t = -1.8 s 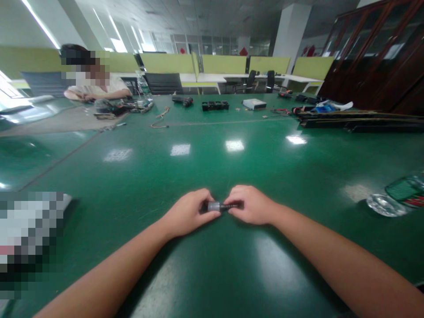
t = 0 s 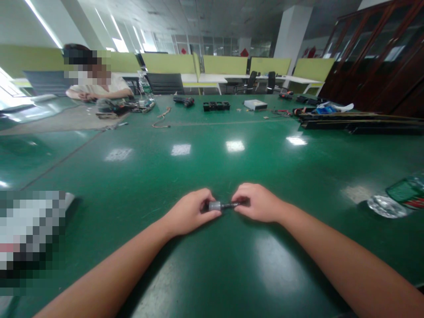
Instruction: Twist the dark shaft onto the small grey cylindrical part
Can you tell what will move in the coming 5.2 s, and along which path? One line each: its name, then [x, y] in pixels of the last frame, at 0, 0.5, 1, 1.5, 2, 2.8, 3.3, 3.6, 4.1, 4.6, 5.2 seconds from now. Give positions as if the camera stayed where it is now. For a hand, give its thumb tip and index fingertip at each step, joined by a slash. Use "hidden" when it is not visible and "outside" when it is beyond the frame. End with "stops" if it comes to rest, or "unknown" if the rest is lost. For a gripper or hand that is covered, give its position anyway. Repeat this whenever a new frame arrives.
right hand: [237, 209]/[233, 206] [239, 208]/[237, 206] [241, 209]/[239, 206] [244, 207]/[240, 204] [242, 207]/[239, 205] [232, 212]/[225, 204] [228, 210]/[222, 207] [229, 210]/[222, 209] [232, 210]/[225, 209] stops

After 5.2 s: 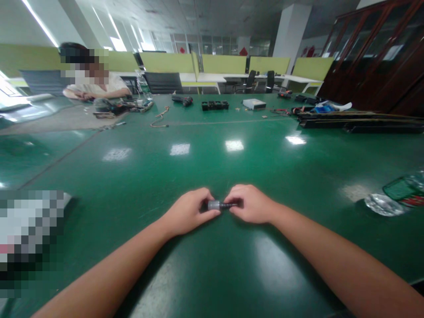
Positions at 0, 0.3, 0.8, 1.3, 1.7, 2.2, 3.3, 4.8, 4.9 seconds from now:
right hand: [233, 209]/[225, 208] [233, 209]/[226, 208] [234, 208]/[227, 208] [235, 208]/[229, 208] [236, 208]/[229, 208] [235, 209]/[230, 208] [238, 208]/[234, 207] stops

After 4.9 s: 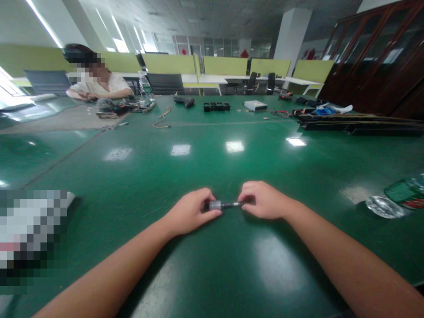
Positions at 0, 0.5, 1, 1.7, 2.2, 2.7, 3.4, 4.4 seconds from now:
right hand: [244, 206]/[240, 206] [237, 207]/[227, 198] [232, 210]/[226, 204] [227, 209]/[224, 207] [229, 209]/[225, 207] [230, 209]/[226, 208] [232, 209]/[227, 208] [235, 209]/[231, 208]

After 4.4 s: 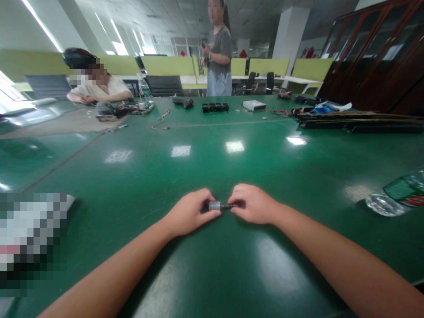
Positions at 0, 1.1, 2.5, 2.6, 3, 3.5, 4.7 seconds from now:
right hand: [233, 210]/[229, 209] [237, 209]/[233, 209] [237, 207]/[227, 199] [236, 208]/[224, 196] [231, 212]/[224, 205] [227, 210]/[221, 208] [231, 210]/[224, 209]

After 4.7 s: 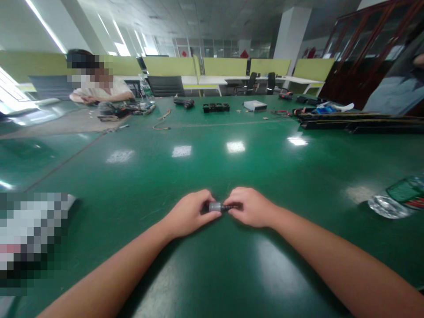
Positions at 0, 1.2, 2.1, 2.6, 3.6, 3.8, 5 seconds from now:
right hand: [231, 211]/[224, 210] [233, 211]/[227, 210] [234, 212]/[231, 210] [236, 211]/[233, 209] [241, 208]/[238, 206] [237, 210]/[233, 208] [228, 212]/[223, 209]

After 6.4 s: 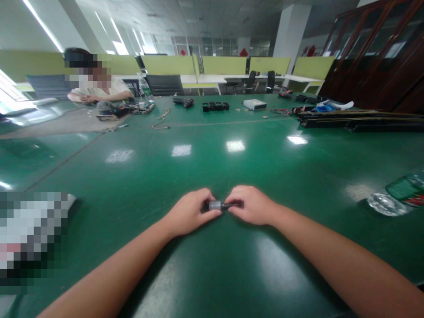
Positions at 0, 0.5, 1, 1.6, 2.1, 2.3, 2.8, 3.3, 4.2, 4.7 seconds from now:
right hand: [230, 209]/[225, 208] [232, 209]/[228, 208] [235, 208]/[231, 208] [238, 208]/[234, 207] [242, 206]/[238, 207] [245, 205]/[240, 206] [245, 205]/[241, 205] [239, 208]/[223, 197] [228, 209]/[222, 208] [230, 209]/[223, 208]

